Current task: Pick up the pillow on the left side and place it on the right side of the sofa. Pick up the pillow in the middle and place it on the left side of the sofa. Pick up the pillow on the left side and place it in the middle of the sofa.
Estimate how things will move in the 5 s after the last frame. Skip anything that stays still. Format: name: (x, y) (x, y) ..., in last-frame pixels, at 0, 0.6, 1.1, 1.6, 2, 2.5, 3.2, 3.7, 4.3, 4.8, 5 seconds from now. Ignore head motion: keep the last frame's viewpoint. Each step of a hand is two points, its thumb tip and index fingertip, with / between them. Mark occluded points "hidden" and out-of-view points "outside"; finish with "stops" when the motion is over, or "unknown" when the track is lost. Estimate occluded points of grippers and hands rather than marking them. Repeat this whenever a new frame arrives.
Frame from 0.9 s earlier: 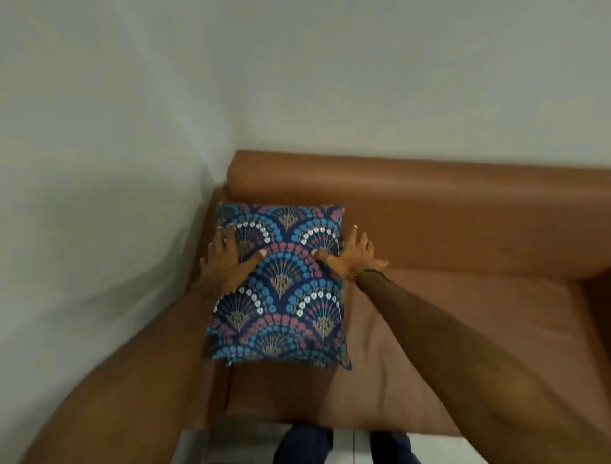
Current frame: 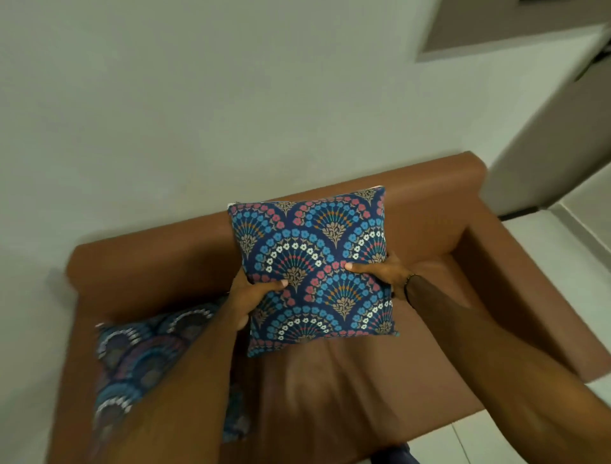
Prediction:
blue fan-patterned pillow: (315, 270) (426, 254) (443, 249) stops
blue fan-patterned pillow: (153, 368) (153, 368) (153, 368) (191, 378) (197, 367) (312, 285) (327, 280) stops
blue fan-patterned pillow: hidden hidden hidden hidden hidden (185, 372) (185, 372) (181, 338) (183, 320) (161, 333) (161, 333)
left hand: (298, 282)/(270, 262) (434, 271)/(400, 256) unknown
right hand: (351, 266)/(363, 258) (465, 260)/(474, 245) unknown

